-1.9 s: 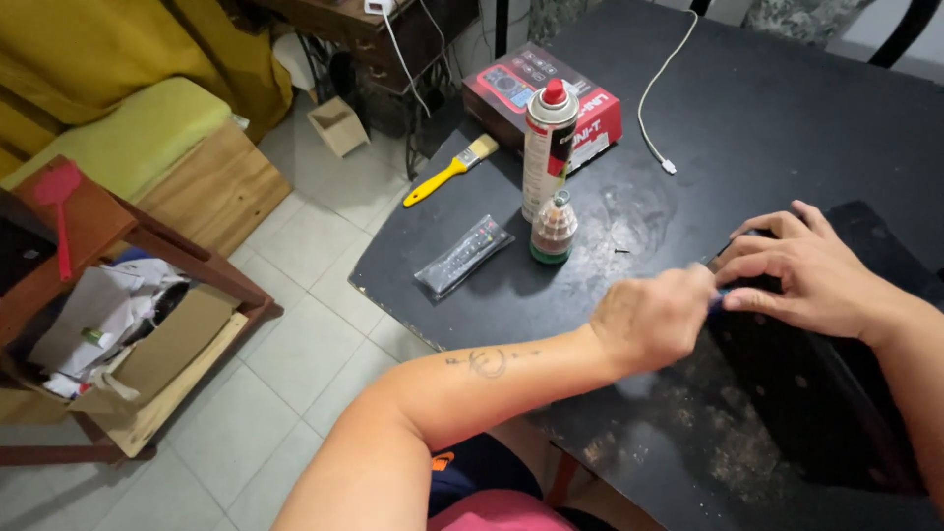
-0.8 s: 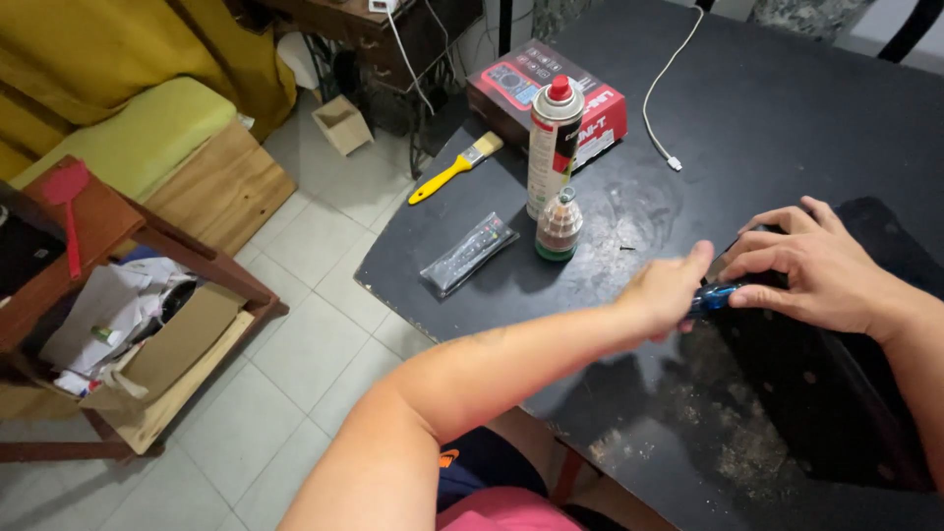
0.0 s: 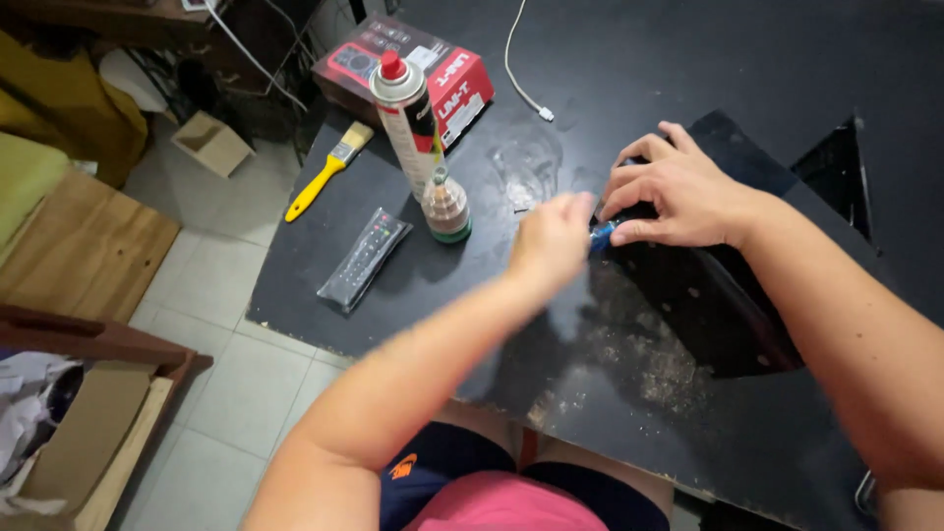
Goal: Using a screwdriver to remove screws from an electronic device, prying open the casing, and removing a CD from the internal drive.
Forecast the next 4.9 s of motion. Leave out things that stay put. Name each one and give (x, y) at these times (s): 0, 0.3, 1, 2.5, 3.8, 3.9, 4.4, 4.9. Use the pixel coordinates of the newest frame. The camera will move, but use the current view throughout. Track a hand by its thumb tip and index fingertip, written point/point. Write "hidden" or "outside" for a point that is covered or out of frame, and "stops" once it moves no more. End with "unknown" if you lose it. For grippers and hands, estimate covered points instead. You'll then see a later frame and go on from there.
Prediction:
left hand: (593, 197)/(583, 223) (613, 231)/(590, 227) (585, 269)/(567, 224) (592, 221)/(569, 227) (582, 196)/(573, 228) (621, 247)/(590, 221) (610, 233)/(585, 234) (609, 236)/(589, 235)
right hand: (608, 249)/(609, 225) (612, 242)/(608, 222) (616, 237)/(603, 224) (620, 219)/(612, 217) (616, 213)/(612, 210) (615, 208)/(612, 210) (617, 212)/(621, 220) (613, 213)/(610, 206)

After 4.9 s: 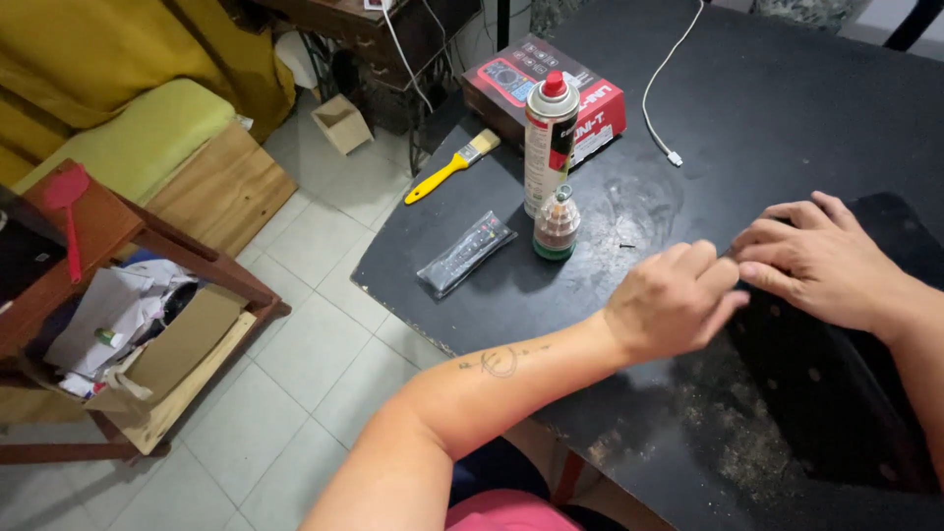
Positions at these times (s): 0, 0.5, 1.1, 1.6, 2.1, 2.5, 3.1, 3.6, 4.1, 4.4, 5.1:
blue-handled screwdriver: (733, 288) (728, 288) (657, 293) (612, 296) (576, 313) stops
black CD player: (835, 361) (840, 363) (845, 358) (847, 349) (858, 339) (828, 349) (776, 379) (787, 390) (829, 378) (829, 384) (830, 373)
left hand: (742, 292)/(720, 286) (743, 302)/(725, 271) (763, 285)/(716, 301) (611, 304)/(579, 312) (679, 343)/(664, 313) (688, 229)/(711, 276) (651, 275)/(682, 296) (664, 312)/(695, 328) (648, 299)/(699, 330) (664, 306)/(700, 352) (626, 327)/(631, 351)
right hand: (740, 272)/(735, 265) (746, 282)/(741, 270) (737, 268)/(747, 278) (796, 223)/(765, 208) (843, 251)/outside (773, 275)/(874, 238) (736, 321)/(781, 284) (765, 324)/(810, 295) (829, 294)/(868, 290) (778, 338)/(815, 323) (738, 359)/(770, 344)

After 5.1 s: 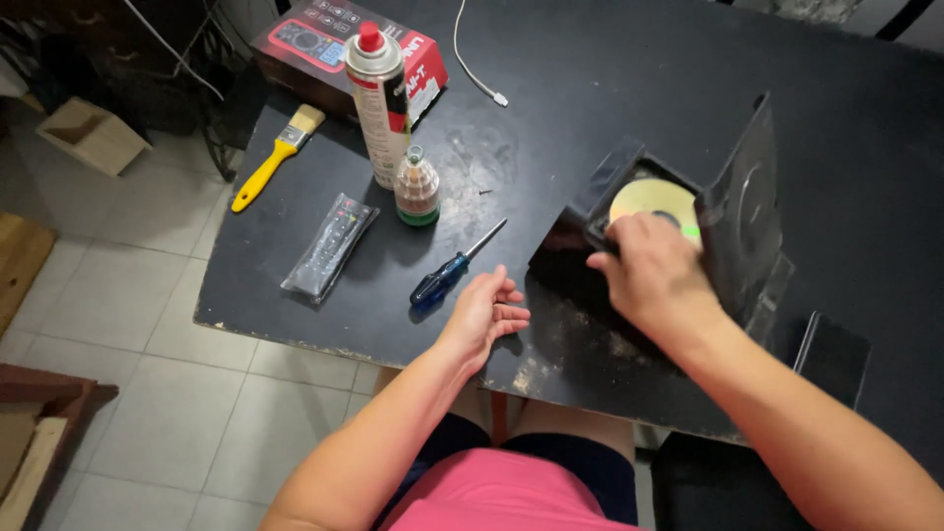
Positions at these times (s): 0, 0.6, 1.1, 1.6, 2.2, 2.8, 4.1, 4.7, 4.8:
black CD player: (656, 243) (673, 237) (683, 215) (687, 194) (687, 197) (682, 244) (675, 259) stops
gold CD: (655, 214) (655, 214) (655, 214) (655, 214) (655, 214) (655, 214) (655, 214) (684, 229) (685, 226)
left hand: (501, 263)/(510, 283) (512, 272)/(514, 286) (600, 340)/(618, 332) (587, 302)/(589, 313) (466, 200)/(475, 194) (569, 209)/(574, 193) (673, 262)/(686, 236) (669, 257)/(663, 258) (674, 254)/(659, 252)
right hand: (594, 257)/(612, 236) (646, 191)/(661, 180) (675, 147)/(688, 140) (681, 118)/(699, 121) (675, 127)/(698, 121) (596, 238)/(625, 220) (621, 398)/(628, 395) (638, 393)/(646, 390) (639, 391)/(647, 390)

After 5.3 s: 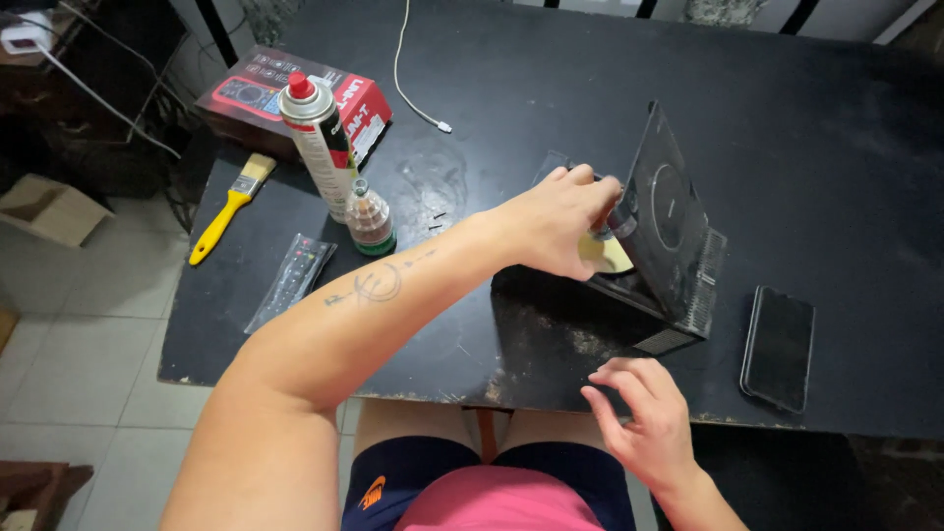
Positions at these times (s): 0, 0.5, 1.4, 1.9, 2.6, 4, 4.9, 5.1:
gold CD: (605, 246) (603, 233) (488, 199) (475, 184) (445, 32) (431, 88) stops
left hand: (598, 264)/(595, 225) (590, 270)/(588, 207) (439, 222)/(443, 228) (429, 211)/(431, 216) (436, 60)/(433, 66) (635, 160)/(645, 150) (560, 221)/(543, 214) (550, 214)/(545, 204)
right hand: (587, 386)/(594, 380) (578, 385)/(585, 379) (574, 394)/(578, 393) (576, 388)/(576, 384) (575, 382)/(580, 376) (652, 345)/(686, 319) (642, 347)/(681, 320) (659, 357)/(700, 327)

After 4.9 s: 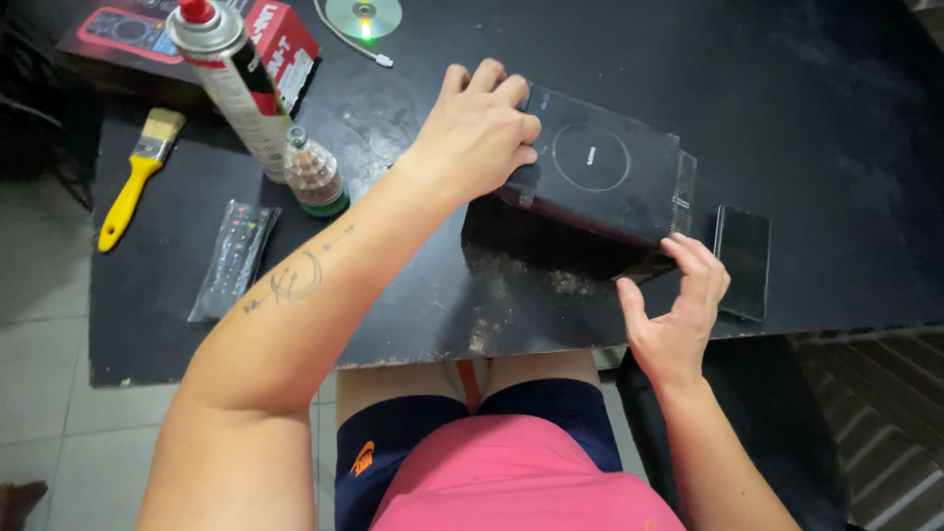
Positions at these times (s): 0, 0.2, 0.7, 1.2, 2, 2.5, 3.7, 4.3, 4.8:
blue-handled screwdriver: (391, 234) (391, 234) (391, 234) hidden hidden hidden hidden hidden (380, 250)
black CD player: (587, 184) (583, 180) (580, 179) (576, 160) (561, 128) (566, 129) (575, 156) (555, 161) (557, 156)
left hand: (531, 153)/(512, 148) (521, 146)/(515, 136) (467, 188)/(472, 218) (498, 143)/(481, 156) (487, 89)/(453, 113) (495, 164)/(473, 127) (507, 112)/(468, 156) (497, 129)/(463, 139) (375, 290)/(350, 283)
right hand: (627, 277)/(666, 245) (644, 285)/(683, 249) (651, 268)/(650, 263) (684, 173)/(679, 188) (665, 111)/(672, 154) (647, 167)/(646, 148) (660, 113)/(680, 126) (564, 112)/(593, 84) (572, 97)/(597, 80)

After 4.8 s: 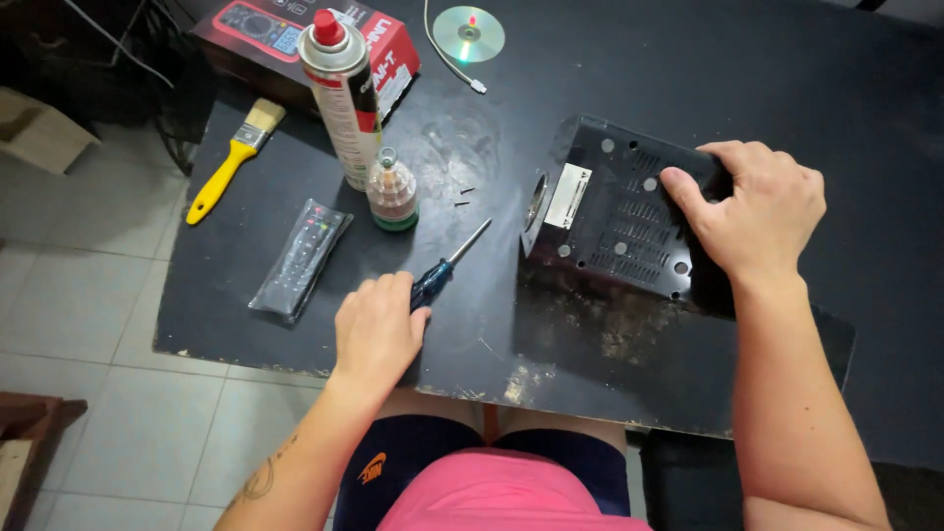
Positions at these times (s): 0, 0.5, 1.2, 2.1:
blue-handled screwdriver: (438, 274) (483, 300) (573, 372) (505, 343)
black CD player: (634, 214) (634, 221) (624, 234) (620, 281)
left hand: (425, 313)/(404, 302) (477, 326)/(465, 283) (579, 416)/(572, 379) (507, 374)/(491, 368)
right hand: (671, 169)/(701, 156) (658, 177)/(702, 162) (649, 188)/(687, 157) (623, 283)/(647, 183)

